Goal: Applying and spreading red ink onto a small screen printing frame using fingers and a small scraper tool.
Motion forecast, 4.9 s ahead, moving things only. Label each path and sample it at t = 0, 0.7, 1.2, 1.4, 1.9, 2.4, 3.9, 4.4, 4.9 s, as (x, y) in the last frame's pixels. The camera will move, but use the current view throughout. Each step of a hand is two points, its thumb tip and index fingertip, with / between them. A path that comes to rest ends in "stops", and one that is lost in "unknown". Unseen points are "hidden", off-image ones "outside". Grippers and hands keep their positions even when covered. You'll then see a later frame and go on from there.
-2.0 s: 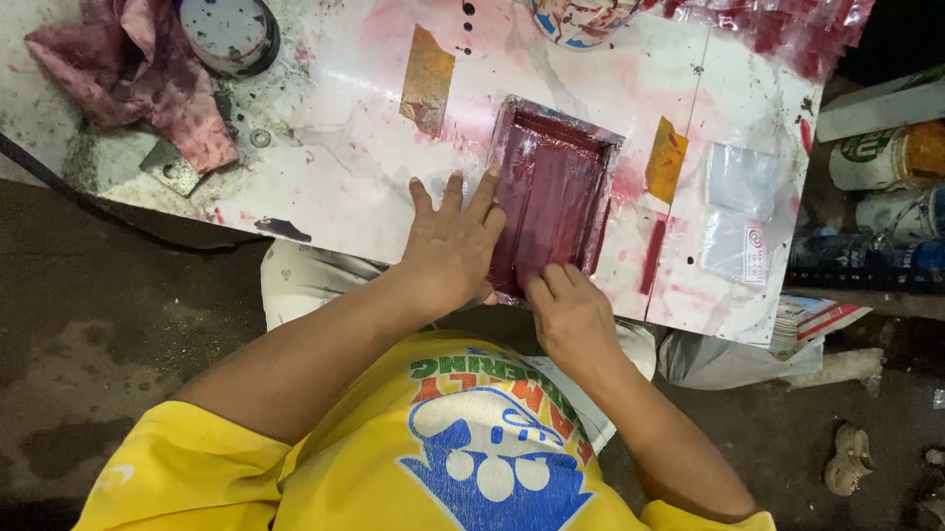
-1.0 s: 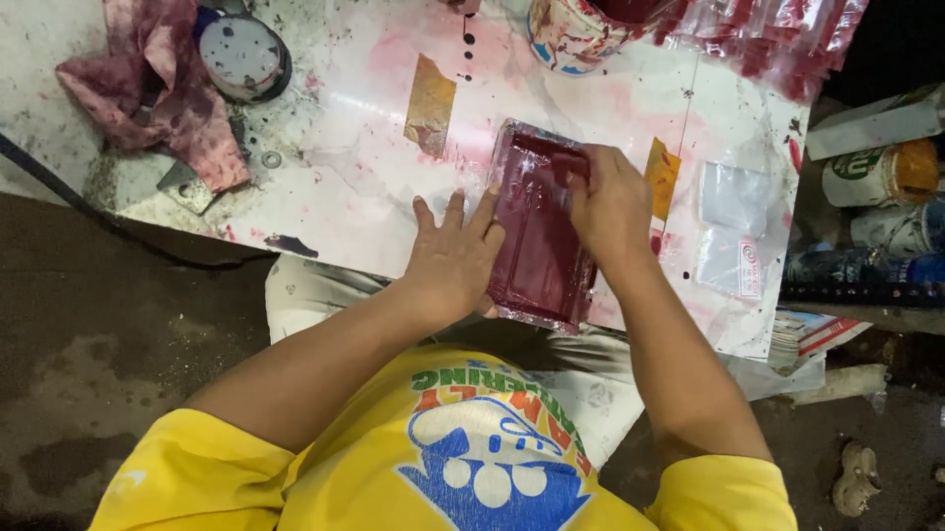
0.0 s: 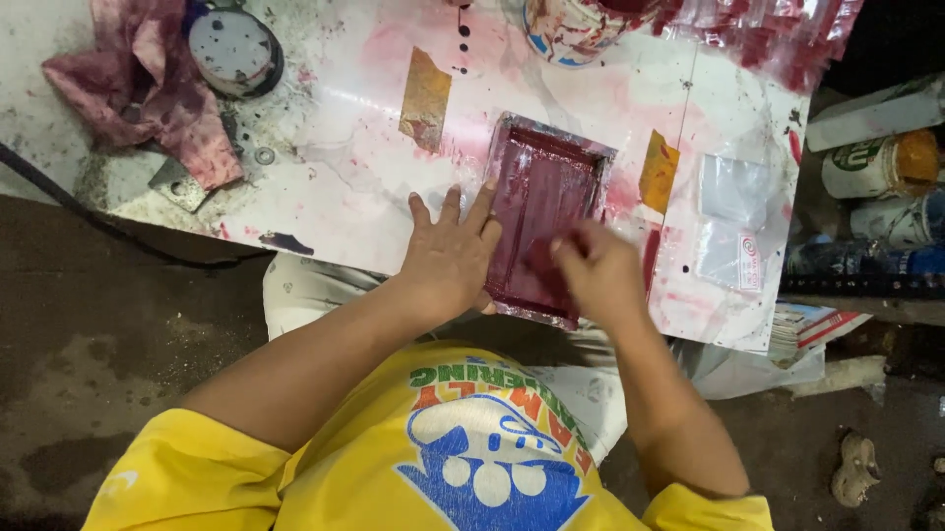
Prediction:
small orange scraper: (570, 246) hidden hidden hidden (546, 282) (581, 176) hidden (577, 172) (556, 153)
right hand: (559, 244)/(564, 238) (559, 174)/(563, 165) (566, 154)/(569, 148) (552, 179)/(556, 179) (532, 289)/(544, 283) (563, 185)/(570, 170) (539, 289)/(545, 277) (565, 180)/(577, 163) (555, 154)/(557, 155)

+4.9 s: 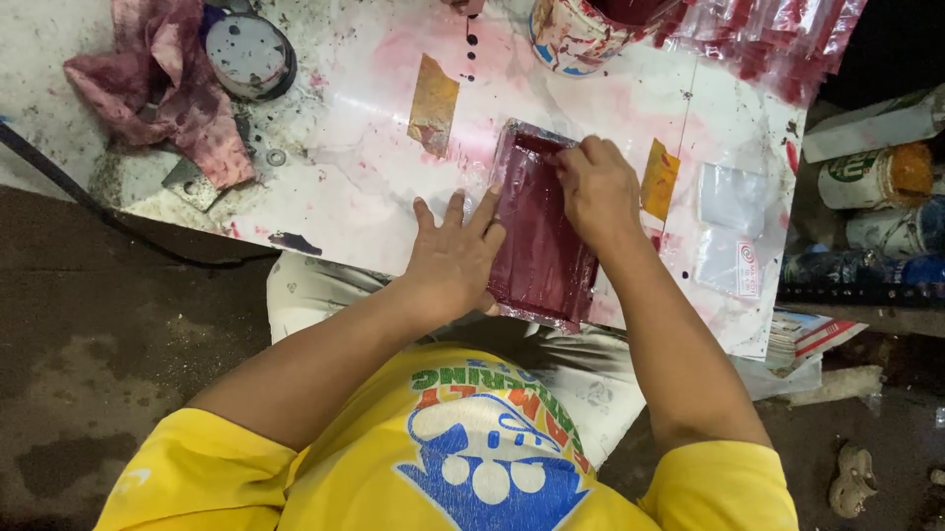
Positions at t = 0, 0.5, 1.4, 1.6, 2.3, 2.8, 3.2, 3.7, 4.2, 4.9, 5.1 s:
small orange scraper: (560, 161) (560, 162) (560, 165) (563, 169) (575, 181) hidden hidden hidden (576, 182) hidden hidden
right hand: (559, 162)/(561, 163) (534, 311)/(534, 315) (561, 171)/(564, 169) (558, 195)/(563, 197) (572, 181)/(577, 171) (548, 274)/(548, 274) (528, 308)/(530, 305) (551, 185)/(552, 180) (585, 172)/(599, 150) (574, 161)/(570, 148) (565, 164)/(564, 155)

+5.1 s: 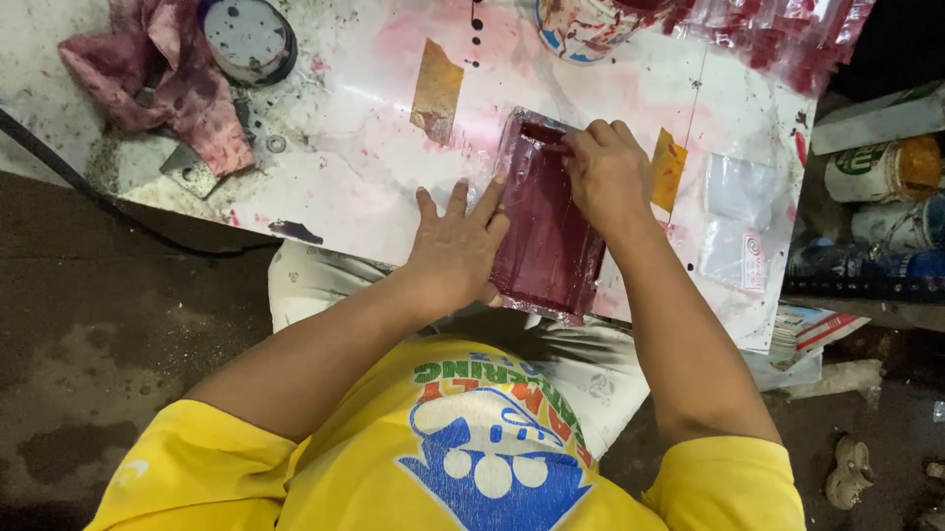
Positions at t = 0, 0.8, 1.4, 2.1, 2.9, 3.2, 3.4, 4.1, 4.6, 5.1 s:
small orange scraper: hidden hidden (550, 257) (540, 273) (578, 155) (573, 152) (570, 150) (578, 168) (584, 182) (579, 161)
right hand: (571, 154)/(570, 144) (516, 278)/(519, 281) (544, 262)/(546, 254) (538, 275)/(533, 272) (570, 170)/(578, 158) (584, 155)/(594, 131) (577, 153)/(582, 146) (545, 299)/(544, 300) (596, 177)/(601, 171) (571, 171)/(580, 161)

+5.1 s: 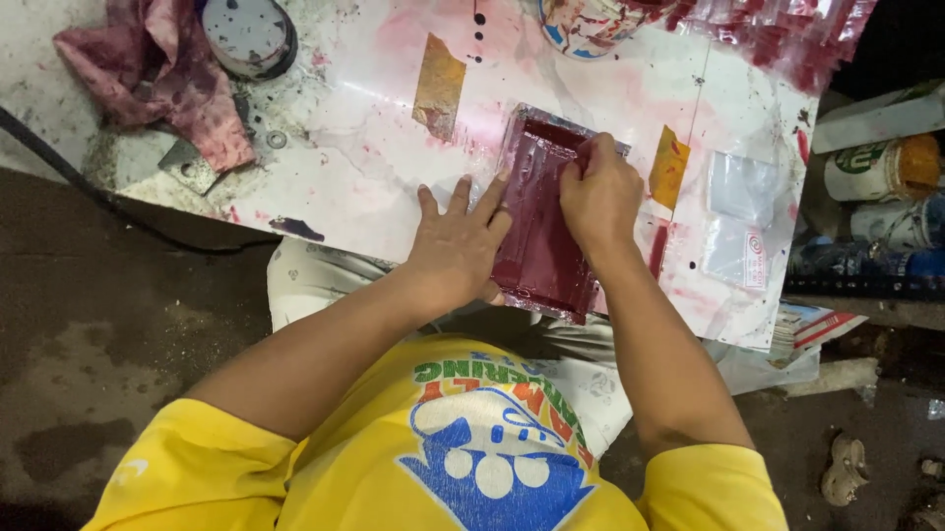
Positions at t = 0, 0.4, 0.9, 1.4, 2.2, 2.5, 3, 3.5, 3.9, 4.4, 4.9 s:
small ink-covered screen printing frame: (552, 212) (552, 212) (552, 212) (552, 212) (546, 216) (547, 215) (548, 216) (547, 218) (545, 213) (423, 170) (483, 204)
small orange scraper: (582, 158) (576, 146) (556, 218) (534, 297) stops
clear plastic strip with red stripes: (631, 253) (631, 253) (631, 253) (631, 253) (631, 253) (631, 253) (631, 253) (631, 253) (631, 253) (597, 247) (603, 248)
left hand: (499, 301)/(503, 220) (498, 300)/(503, 217) (498, 299)/(502, 217) (509, 283)/(503, 213) (499, 230)/(471, 218) (504, 237)/(474, 225) (500, 232)/(474, 224) (497, 229)/(475, 221) (494, 219)/(471, 215) (369, 196)/(347, 191) (428, 212)/(404, 206)
right hand: (574, 168)/(583, 157) (588, 150)/(588, 140) (554, 284)/(553, 282) (526, 326)/(537, 291) (678, 287)/(674, 274) (680, 288)/(670, 274) (678, 290)/(668, 274) (679, 289)/(669, 276) stops

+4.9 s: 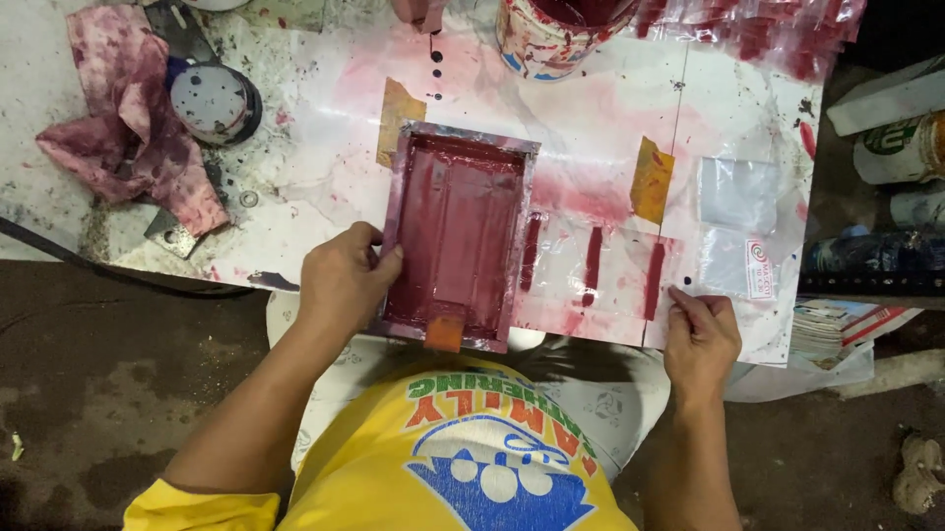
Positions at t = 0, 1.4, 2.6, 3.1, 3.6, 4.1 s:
small ink-covered screen printing frame: (459, 236) (475, 234) (474, 232) (474, 230) (465, 223) (391, 211)
left hand: (399, 252)/(380, 246) (423, 254)/(402, 250) (422, 252)/(399, 249) (423, 251)/(400, 248) (412, 249)/(395, 244) (338, 248)/(318, 240)
right hand: (678, 306)/(672, 292) (690, 305)/(683, 290) (690, 304)/(684, 290) (696, 301)/(688, 289) (709, 305)/(709, 286) (717, 310)/(732, 296)

